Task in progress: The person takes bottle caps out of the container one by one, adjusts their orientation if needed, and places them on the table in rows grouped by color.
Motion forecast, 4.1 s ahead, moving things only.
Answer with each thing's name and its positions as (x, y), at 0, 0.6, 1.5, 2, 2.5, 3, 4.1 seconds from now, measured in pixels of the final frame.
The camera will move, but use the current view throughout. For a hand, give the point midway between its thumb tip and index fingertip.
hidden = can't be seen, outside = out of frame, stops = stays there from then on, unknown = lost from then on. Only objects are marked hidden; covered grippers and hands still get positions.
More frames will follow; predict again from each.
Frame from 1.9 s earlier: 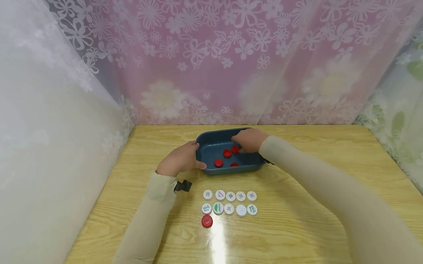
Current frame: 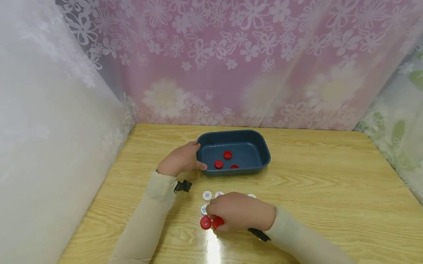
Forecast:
right hand: (220, 224) (216, 227) (226, 218) (247, 156) (234, 152) (232, 158) (231, 162)

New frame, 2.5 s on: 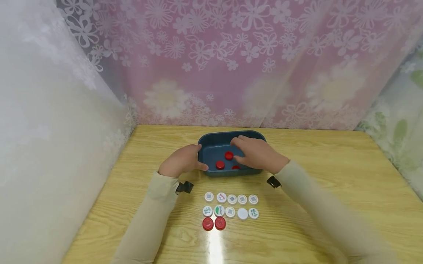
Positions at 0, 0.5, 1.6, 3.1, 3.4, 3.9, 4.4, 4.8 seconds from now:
red bottle cap: (229, 155) (228, 155) (230, 158) (231, 226) stops
right hand: (235, 153) (233, 159) (232, 163) (239, 230) (238, 228) (235, 178) (236, 155) (237, 152)

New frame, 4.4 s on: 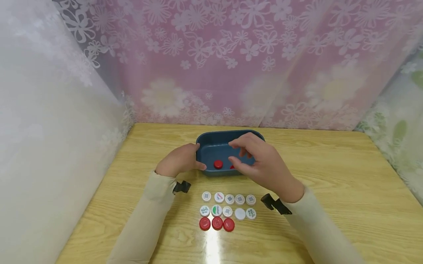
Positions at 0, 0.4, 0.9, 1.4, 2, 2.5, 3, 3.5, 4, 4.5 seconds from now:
red bottle cap: (233, 167) (233, 167) (233, 167) hidden hidden (230, 155) (240, 175) (246, 216) (244, 229) (244, 228)
right hand: (234, 154) (235, 152) (238, 159) (236, 167) (236, 166) (235, 161) (241, 180) (248, 220) (249, 232) (250, 232)

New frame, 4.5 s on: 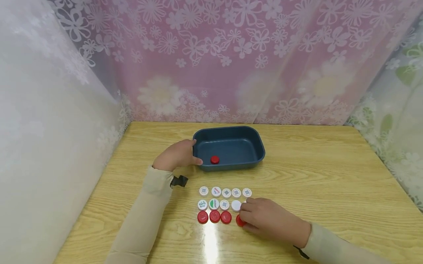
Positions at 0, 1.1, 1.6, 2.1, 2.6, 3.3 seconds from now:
red bottle cap: (215, 159) (215, 159) (215, 159) (212, 157) (215, 149) (261, 224)
right hand: (246, 224) (239, 143) (219, 152) (217, 159) (220, 152) (265, 223)

